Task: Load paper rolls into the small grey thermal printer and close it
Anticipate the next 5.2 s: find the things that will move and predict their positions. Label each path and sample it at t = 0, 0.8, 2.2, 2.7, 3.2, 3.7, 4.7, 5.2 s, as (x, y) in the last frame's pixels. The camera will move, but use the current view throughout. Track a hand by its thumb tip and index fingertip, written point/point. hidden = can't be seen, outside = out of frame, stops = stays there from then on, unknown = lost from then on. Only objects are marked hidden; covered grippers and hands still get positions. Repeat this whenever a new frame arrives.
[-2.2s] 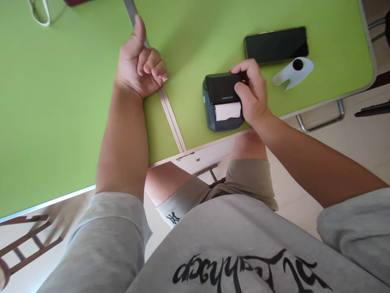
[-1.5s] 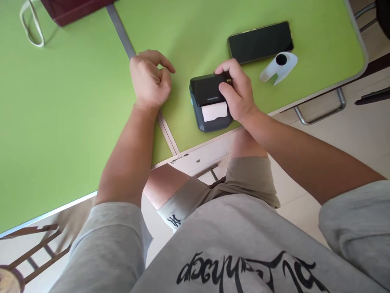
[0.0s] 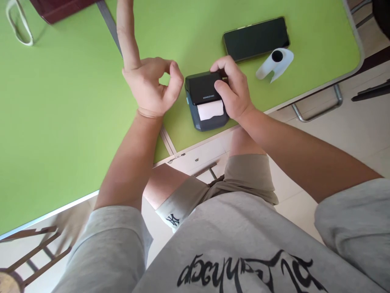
left hand: (182, 66)/(171, 74) (176, 75)/(156, 80) (205, 91)/(209, 76) (205, 92)/(210, 77) (208, 93)/(209, 79) (208, 90)/(213, 74) (200, 76)/(199, 78) (198, 72)/(196, 79)
right hand: (211, 82)/(210, 76) (209, 80)/(211, 76) (214, 81)/(208, 73) (210, 81)/(210, 78) (210, 83)/(210, 80) (210, 85)/(209, 76) (206, 87)/(207, 75) (206, 83)/(200, 74)

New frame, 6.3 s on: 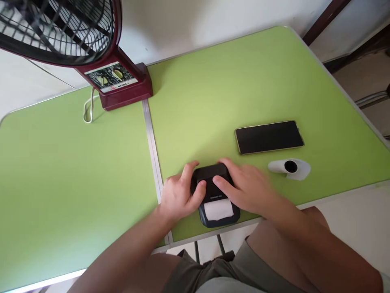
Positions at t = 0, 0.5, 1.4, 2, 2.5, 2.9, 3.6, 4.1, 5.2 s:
small grey thermal printer: (216, 195) (202, 169) (213, 171) (212, 170) (212, 163) (213, 163) (211, 160) (213, 159) (213, 156)
left hand: (202, 179)/(199, 167) (191, 167)/(189, 149) (192, 164)/(196, 148) (189, 173)/(198, 166) (211, 188)/(198, 150) (214, 188)/(198, 152) (218, 188)/(196, 150) (219, 189)/(197, 152) (216, 186)/(196, 149)
right hand: (214, 173)/(218, 170) (209, 163)/(208, 144) (217, 150)/(218, 141) (217, 151)/(216, 144) (220, 146)/(217, 138) (220, 147)/(217, 139) (218, 153)/(218, 136) (218, 151)/(218, 138) (221, 151)/(216, 150)

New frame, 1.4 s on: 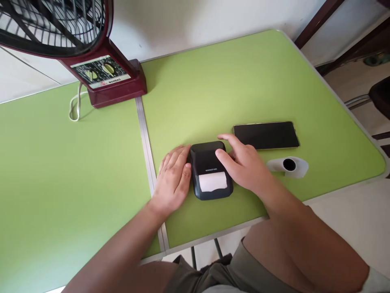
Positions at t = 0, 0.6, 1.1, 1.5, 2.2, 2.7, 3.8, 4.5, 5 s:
small grey thermal printer: (211, 170) (210, 169) (209, 162) (211, 163) (209, 159) (211, 158) (211, 155) (213, 152) (210, 152)
white paper roll with narrow core: hidden hidden hidden hidden hidden hidden (210, 152) (269, 131) (323, 112)
left hand: (189, 164)/(193, 147) (186, 173)/(195, 165) (209, 189)/(195, 148) (212, 189)/(195, 151) (217, 189)/(193, 149) (217, 190)/(193, 151) (214, 186)/(193, 148) (212, 185)/(193, 147) (211, 184)/(193, 146)
right hand: (215, 148)/(215, 140) (216, 149)/(213, 143) (218, 144)/(215, 137) (218, 145)/(215, 137) (216, 152)/(216, 134) (216, 149)/(216, 136) (219, 150)/(214, 148) unknown

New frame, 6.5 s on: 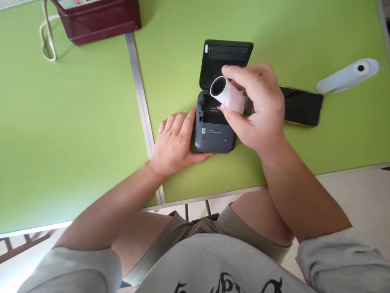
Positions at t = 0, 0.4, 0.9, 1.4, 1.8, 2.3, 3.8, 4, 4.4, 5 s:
thin paper roll with wide black core: (228, 94) (217, 105) (218, 113) (216, 120) hidden hidden hidden hidden hidden (221, 116)
left hand: (212, 154)/(195, 109) (212, 154)/(195, 109) (207, 150)/(208, 121) (207, 149)/(208, 130) (208, 151)/(207, 120) (209, 152)/(207, 115) (213, 153)/(202, 115) (214, 155)/(202, 115) (216, 155)/(198, 115) (213, 155)/(199, 112)
right hand: (226, 104)/(219, 79) (223, 105)/(221, 109) (238, 106)/(235, 111) (245, 84)/(255, 51) (222, 105)/(256, 115) (220, 113)/(250, 121) (229, 122)/(253, 111) (230, 126)/(254, 111) (229, 128)/(247, 112) (242, 77)/(262, 75)

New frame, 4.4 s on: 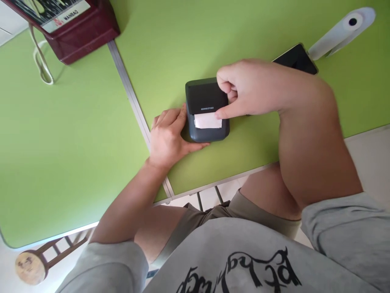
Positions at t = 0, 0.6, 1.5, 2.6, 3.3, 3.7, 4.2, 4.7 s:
small grey thermal printer: (207, 110) (209, 106) (208, 117) (204, 117) stops
white paper roll with narrow core: (341, 33) (341, 33) (341, 33) (341, 33) (336, 31) (343, 27) (214, 81) (203, 92)
thin paper roll with wide black core: hidden (211, 105) (208, 86) (265, 113) (274, 109) stops
left hand: (212, 144)/(190, 109) (210, 144)/(190, 106) (208, 143)/(188, 104) (209, 158)/(201, 121) (196, 140)/(193, 116) (194, 138)/(193, 117) (195, 128)/(180, 93) (197, 129)/(181, 94)
right hand: (220, 116)/(233, 96) (216, 63)/(231, 57) (227, 86)/(209, 65) (251, 125)/(253, 100) (309, 58)/outside (330, 45)/(371, 2) (220, 94)/(201, 68) (211, 101)/(203, 95)

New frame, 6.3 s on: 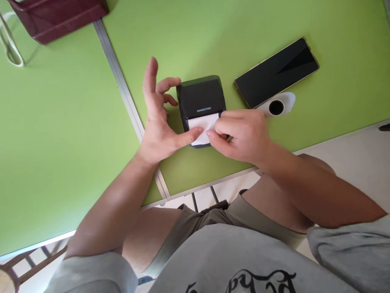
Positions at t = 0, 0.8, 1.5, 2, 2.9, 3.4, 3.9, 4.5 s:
small grey thermal printer: (202, 110) (204, 111) (204, 112) (202, 110) (181, 145) (184, 143) (183, 147) (185, 145)
left hand: (206, 134)/(166, 60) (198, 130)/(201, 116) (193, 123)/(197, 106) unknown
right hand: (210, 129)/(229, 142) (207, 96)/(235, 106) (206, 102)/(233, 107) (204, 98)/(229, 103) (177, 129)/(206, 129) (182, 130)/(205, 134) (195, 139)/(207, 144) (199, 141)/(207, 138)

